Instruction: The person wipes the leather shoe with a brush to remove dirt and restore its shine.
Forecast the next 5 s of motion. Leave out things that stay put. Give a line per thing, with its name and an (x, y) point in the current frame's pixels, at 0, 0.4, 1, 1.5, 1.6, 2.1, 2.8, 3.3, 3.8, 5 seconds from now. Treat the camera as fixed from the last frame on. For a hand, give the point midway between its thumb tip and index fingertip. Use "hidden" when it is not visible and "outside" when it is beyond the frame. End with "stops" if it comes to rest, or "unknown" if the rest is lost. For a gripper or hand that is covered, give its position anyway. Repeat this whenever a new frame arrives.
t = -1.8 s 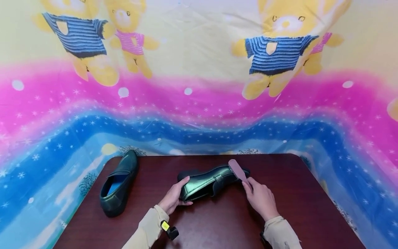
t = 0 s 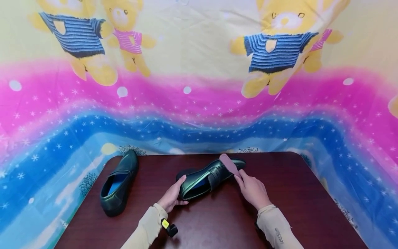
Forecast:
pink shoe brush: (233, 169) (247, 170) (237, 168) (237, 168) (241, 170) (249, 167) (244, 169) (254, 171) (259, 169) (286, 184)
right hand: (240, 181) (254, 182) (244, 179) (244, 181) (248, 181) (255, 178) (251, 181) (260, 183) (265, 181) (291, 188)

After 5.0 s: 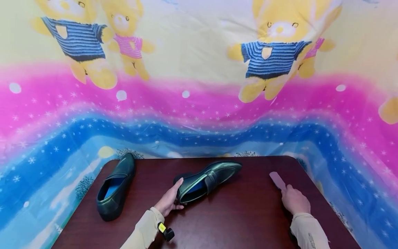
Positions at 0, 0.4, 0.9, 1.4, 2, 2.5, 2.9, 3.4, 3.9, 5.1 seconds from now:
dark green leather loafer: (206, 183) (206, 182) (207, 183) (207, 182) (205, 176) (225, 183) stops
left hand: (185, 183) (186, 187) (186, 188) (184, 187) (195, 190) (218, 204) (226, 207) (227, 208) (221, 204) (113, 190)
right hand: (288, 191) (287, 192) (243, 182) (213, 189) (216, 180) (232, 173) (234, 172) (233, 174) (233, 174) (282, 192)

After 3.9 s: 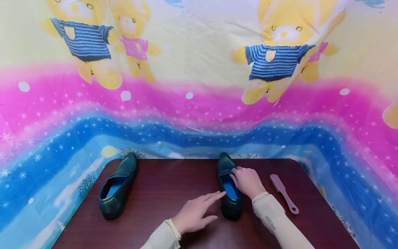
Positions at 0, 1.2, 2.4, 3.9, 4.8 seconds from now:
dark green leather loafer: (118, 186) (119, 185) (151, 183) (169, 184) (170, 179)
pink shoe brush: (284, 192) (283, 191) (285, 186) (234, 160) (162, 180)
left hand: (223, 206) (115, 189) (136, 186) (153, 176) (151, 183)
right hand: (234, 176) (284, 195) (291, 194) (238, 169) (166, 187)

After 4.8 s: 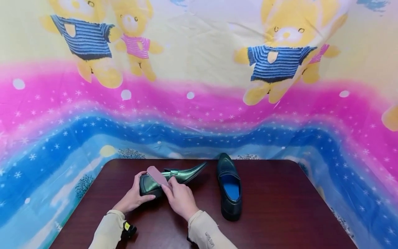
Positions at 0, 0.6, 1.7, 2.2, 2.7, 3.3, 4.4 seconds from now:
pink shoe brush: (162, 181) (152, 192) (174, 180) (155, 188) (153, 186) (171, 179) (151, 189)
right hand: (167, 188) (158, 197) (180, 187) (160, 195) (160, 193) (176, 188) (157, 195)

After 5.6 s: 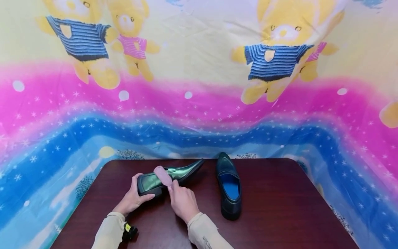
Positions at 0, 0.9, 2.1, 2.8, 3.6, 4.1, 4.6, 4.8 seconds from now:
pink shoe brush: (167, 181) (156, 183) (172, 181) (193, 170) (176, 183) (187, 173) (195, 170) (181, 179)
left hand: (149, 185) (149, 184) (150, 176) stops
right hand: (172, 189) (163, 190) (179, 189) (196, 179) (183, 190) (193, 182) (198, 179) (188, 186)

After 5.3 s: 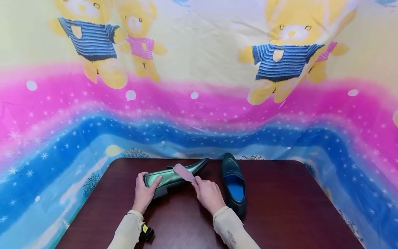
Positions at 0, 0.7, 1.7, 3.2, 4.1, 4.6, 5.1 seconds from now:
pink shoe brush: (189, 177) (187, 176) (199, 170) (196, 174) (188, 178) (198, 171) (202, 167)
right hand: (195, 185) (194, 183) (203, 179) (201, 182) (193, 185) (202, 178) (205, 176)

